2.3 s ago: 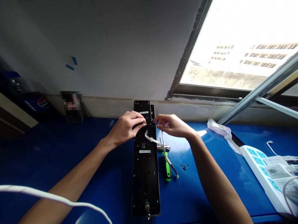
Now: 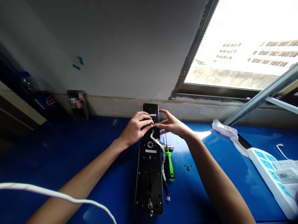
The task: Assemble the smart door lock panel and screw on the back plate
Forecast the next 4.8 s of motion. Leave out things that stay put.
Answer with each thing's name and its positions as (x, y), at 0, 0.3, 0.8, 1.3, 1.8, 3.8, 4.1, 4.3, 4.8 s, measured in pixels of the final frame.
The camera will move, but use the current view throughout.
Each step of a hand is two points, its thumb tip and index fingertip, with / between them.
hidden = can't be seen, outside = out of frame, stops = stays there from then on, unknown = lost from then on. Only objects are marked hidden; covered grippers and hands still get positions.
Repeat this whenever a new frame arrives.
black lock back plate: (150, 158) (150, 158) (150, 157) (153, 150) stops
green and black screwdriver: (170, 162) (170, 162) (170, 162) (170, 162) (171, 162) (215, 141) (212, 142) (209, 142) (210, 139)
small black screw: hidden hidden hidden hidden hidden hidden hidden (199, 169) (192, 166)
left hand: (152, 126)/(154, 124) (151, 127)/(149, 111) (152, 128)/(152, 117) (153, 132)/(155, 113) (170, 165)/(169, 153) unknown
right hand: (154, 125)/(157, 112) (155, 125)/(158, 109) (156, 123)/(159, 109) (160, 121)/(162, 116) (168, 158)/(169, 155) (206, 133)/(210, 127) (203, 134)/(207, 128) (201, 134)/(205, 128) (201, 131)/(209, 124)

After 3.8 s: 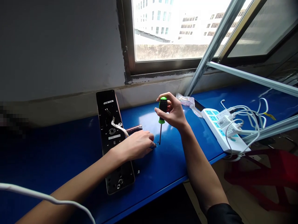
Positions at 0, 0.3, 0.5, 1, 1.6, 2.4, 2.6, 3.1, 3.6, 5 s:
green and black screwdriver: (162, 116) (160, 117) (158, 118) (153, 115) (114, 126) (117, 198) (115, 201) outside hidden hidden
small black screw: hidden hidden (154, 146) (144, 147) (114, 156) (106, 208) (104, 209) hidden hidden hidden
right hand: (156, 110)/(159, 103) (154, 112)/(156, 105) (151, 113)/(154, 106) (147, 110)/(153, 101) (124, 121)/(124, 96) (133, 183)/(127, 169) (132, 185)/(124, 178) (138, 196)/(119, 200) (139, 215)/(119, 200) (122, 212)/(103, 220)

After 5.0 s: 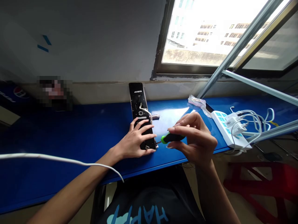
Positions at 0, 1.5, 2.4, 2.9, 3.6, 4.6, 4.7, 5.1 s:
green and black screwdriver: (170, 138) (170, 136) (177, 133) (200, 123) (197, 123) stops
small black screw: hidden hidden hidden hidden hidden (169, 133) (176, 130) (171, 132)
left hand: (154, 151)/(157, 137) (154, 151)/(157, 137) (155, 154)/(158, 136) (168, 133)/(170, 132) (168, 132)/(168, 132) (169, 135)/(166, 135) (170, 137)/(166, 135) (167, 136)/(166, 135)
right hand: (169, 140)/(172, 128) (170, 142)/(171, 126) (171, 140)/(182, 122) (192, 125)/(207, 112) (190, 126)/(204, 113) stops

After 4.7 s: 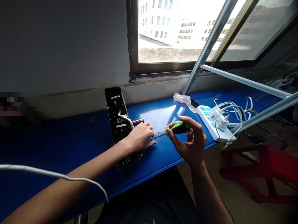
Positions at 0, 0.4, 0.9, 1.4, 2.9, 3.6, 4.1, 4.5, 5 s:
green and black screwdriver: (174, 129) (174, 129) (156, 111) (119, 69) (113, 73) (111, 72) (108, 73) (110, 75) (111, 75)
small black screw: (154, 138) (153, 138) (138, 130) (115, 101) hidden hidden hidden hidden hidden
left hand: (155, 142)/(152, 140) (153, 142)/(151, 140) (141, 134)/(137, 135) (123, 109)/(123, 110) (124, 109)/(118, 96) stops
right hand: (168, 132)/(180, 118) (169, 132)/(180, 117) (150, 118)/(158, 92) (118, 85)/(114, 44) (117, 76)/(110, 57) (117, 74)/(107, 56) (116, 76)/(103, 55) (115, 78)/(107, 58) (117, 76)/(107, 58)

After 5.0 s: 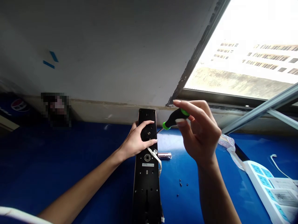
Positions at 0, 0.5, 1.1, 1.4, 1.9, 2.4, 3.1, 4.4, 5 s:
green and black screwdriver: (172, 120) (172, 118) (171, 119) (174, 119) (194, 170) (190, 171) (211, 147) (197, 148) (178, 144)
small black screw: (177, 195) (177, 195) (177, 195) (177, 195) (177, 195) (180, 195) (159, 160) hidden hidden
left hand: (156, 141)/(153, 122) (156, 140)/(153, 122) (156, 140)/(153, 122) (157, 140)/(153, 120) (172, 173)/(175, 170) (170, 179)/(169, 177) (162, 175)/(165, 168) (158, 167)/(157, 157) (154, 164)/(154, 157)
right hand: (176, 120)/(178, 101) (172, 124)/(173, 99) (168, 124)/(172, 104) (171, 121)/(177, 101) (189, 173)/(188, 157) (185, 178)/(182, 159) (205, 144)/(226, 125) (188, 153)/(201, 127) (171, 150)/(176, 126)

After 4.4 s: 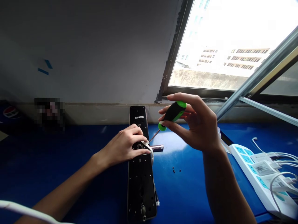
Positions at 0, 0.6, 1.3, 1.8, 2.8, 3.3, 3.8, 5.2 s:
green and black screwdriver: (168, 118) (157, 120) (156, 122) (154, 122) (157, 124) (175, 126) (188, 144) (158, 140)
left hand: (149, 153)/(148, 145) (146, 151)/(146, 146) (144, 150)/(146, 144) (143, 149)/(146, 145) (143, 150)/(147, 144) (159, 163)/(159, 155) (175, 183)/(174, 173) (142, 173)/(142, 170)
right hand: (164, 125)/(167, 100) (153, 127)/(153, 105) (160, 122)/(155, 106) (161, 119)/(153, 102) (155, 125)/(153, 109) (172, 132)/(170, 115) (185, 148)/(181, 134) (154, 148)/(155, 124)

